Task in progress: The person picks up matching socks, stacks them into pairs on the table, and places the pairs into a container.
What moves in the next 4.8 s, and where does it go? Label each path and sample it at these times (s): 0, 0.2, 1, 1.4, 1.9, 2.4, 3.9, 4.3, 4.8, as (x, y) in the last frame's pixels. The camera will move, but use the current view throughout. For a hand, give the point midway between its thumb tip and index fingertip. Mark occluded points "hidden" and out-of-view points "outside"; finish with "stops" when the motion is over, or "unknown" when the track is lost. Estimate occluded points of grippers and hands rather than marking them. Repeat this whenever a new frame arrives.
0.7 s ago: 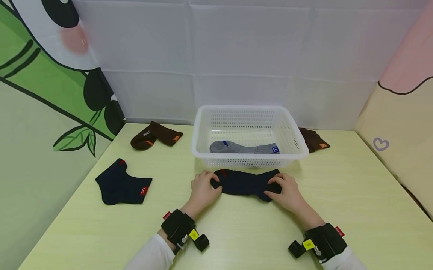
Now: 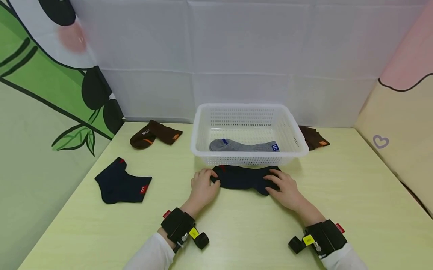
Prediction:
navy sock with red logo: (120, 186) (120, 186) (120, 186) (120, 186) (120, 186) (124, 183) (154, 184) (159, 188) (166, 191)
left hand: (213, 179) (213, 179) (206, 171) (187, 158) (157, 167) (126, 177) (159, 179) (165, 183) (173, 186)
right hand: (259, 183) (259, 182) (273, 174) (272, 174) (272, 175) stops

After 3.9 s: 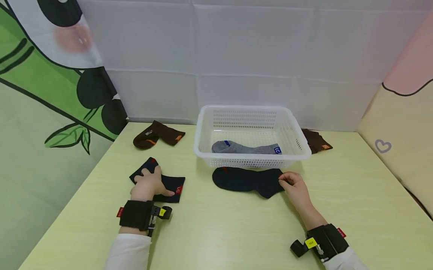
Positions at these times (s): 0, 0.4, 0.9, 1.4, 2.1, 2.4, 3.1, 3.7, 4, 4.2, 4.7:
navy sock with red logo: (157, 184) (163, 188) (169, 192) (177, 195) (186, 200) (194, 204) (200, 208) (209, 212) (209, 212) (211, 213) (219, 220)
left hand: (161, 180) (167, 183) (175, 187) (182, 192) (192, 197) (200, 201) (208, 207) (214, 208) (215, 209) (215, 210) (218, 212)
right hand: (273, 178) (272, 179) (272, 180) (272, 180) (272, 180) (272, 180) (273, 179) (264, 181) (244, 209) (239, 221) (235, 225)

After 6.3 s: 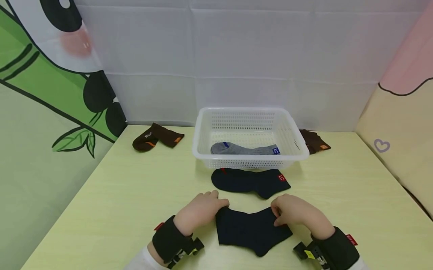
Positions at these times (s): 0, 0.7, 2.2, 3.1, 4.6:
navy sock with red logo: (250, 229) (255, 229) (257, 219) (258, 215) (257, 215)
right hand: (269, 220) (267, 217) (280, 212) (279, 200) (284, 210)

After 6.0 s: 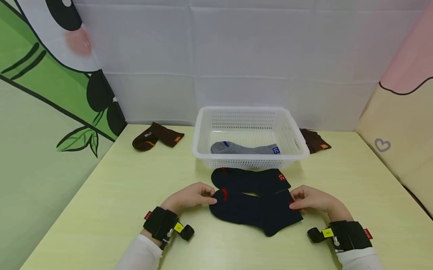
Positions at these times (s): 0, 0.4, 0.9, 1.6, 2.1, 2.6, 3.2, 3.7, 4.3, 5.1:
navy sock with red logo: (256, 211) (257, 209) (257, 204) (256, 187) (255, 185) (252, 181) stops
left hand: (207, 201) (208, 202) (209, 198) (207, 183) (210, 184) (208, 176) (212, 174) stops
right hand: (288, 206) (288, 206) (285, 201) (283, 181) (282, 178) (278, 179) (274, 179) (272, 180) (273, 177) (277, 173)

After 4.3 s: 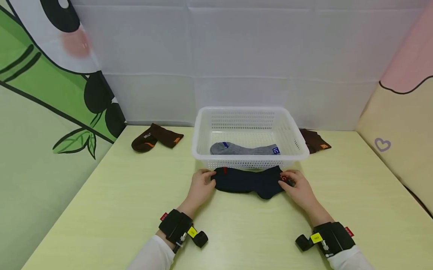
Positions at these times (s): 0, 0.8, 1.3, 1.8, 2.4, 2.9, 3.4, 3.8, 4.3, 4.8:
left hand: (210, 176) (210, 173) (212, 175) (213, 173) (210, 169) (204, 165) (199, 164) (193, 162) (196, 167) (201, 172)
right hand: (273, 177) (277, 173) (274, 174) (270, 177) (266, 171) unknown

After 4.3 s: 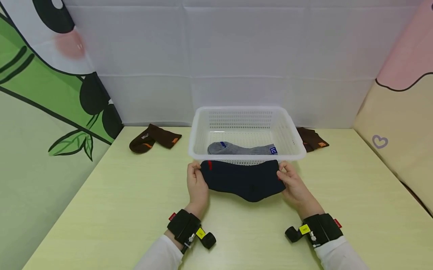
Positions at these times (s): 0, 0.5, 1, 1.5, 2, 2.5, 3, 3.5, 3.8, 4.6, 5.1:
navy sock with red logo: (244, 180) (244, 182) (245, 182) (244, 177) (246, 170) (240, 146) (240, 145) (240, 148) stops
left hand: (194, 168) (200, 173) (201, 173) (204, 170) (206, 162) (203, 142) (207, 141) (208, 146) (210, 148) (210, 131) (203, 134)
right hand: (273, 169) (272, 178) (274, 179) (275, 178) (277, 169) (264, 145) (256, 142) (252, 144) (253, 146) (260, 140) (266, 144)

